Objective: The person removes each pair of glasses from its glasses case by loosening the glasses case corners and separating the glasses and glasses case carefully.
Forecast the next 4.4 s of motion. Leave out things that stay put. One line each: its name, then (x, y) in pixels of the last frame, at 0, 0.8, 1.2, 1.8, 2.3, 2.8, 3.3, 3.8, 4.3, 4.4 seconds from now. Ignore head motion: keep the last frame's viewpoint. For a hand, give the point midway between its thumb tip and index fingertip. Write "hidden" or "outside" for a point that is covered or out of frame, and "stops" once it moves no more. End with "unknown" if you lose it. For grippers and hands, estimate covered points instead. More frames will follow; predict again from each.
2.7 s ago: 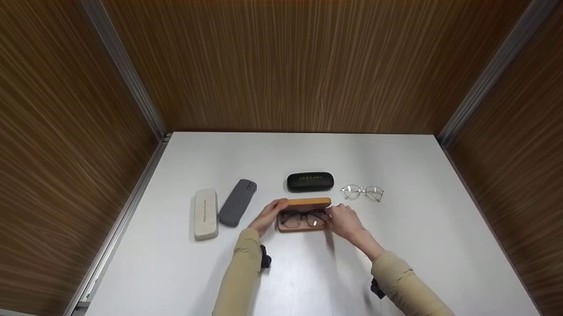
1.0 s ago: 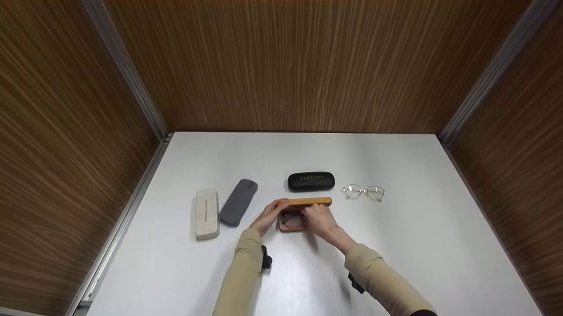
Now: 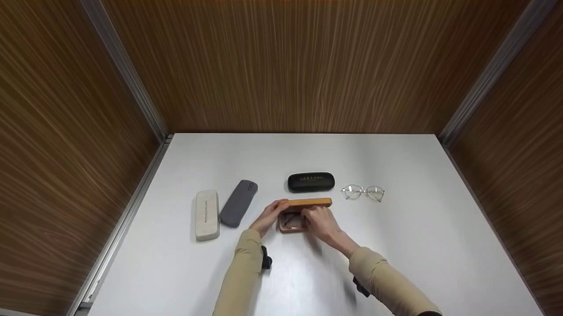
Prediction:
black-framed glasses: (303, 219) (308, 217) (317, 214) (340, 213) (356, 213) (365, 211) (367, 210) (367, 208) stops
right hand: (311, 216) (316, 215) (327, 212) (348, 211) (363, 210) (372, 207) (373, 206) (375, 204) stops

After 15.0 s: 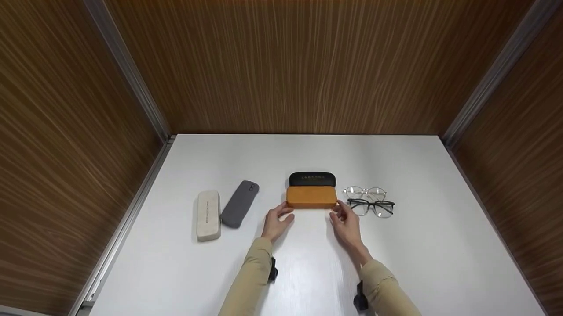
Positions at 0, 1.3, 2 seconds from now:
left hand: (297, 207) (282, 204) (244, 206)
right hand: (338, 205) (333, 211) (314, 205)

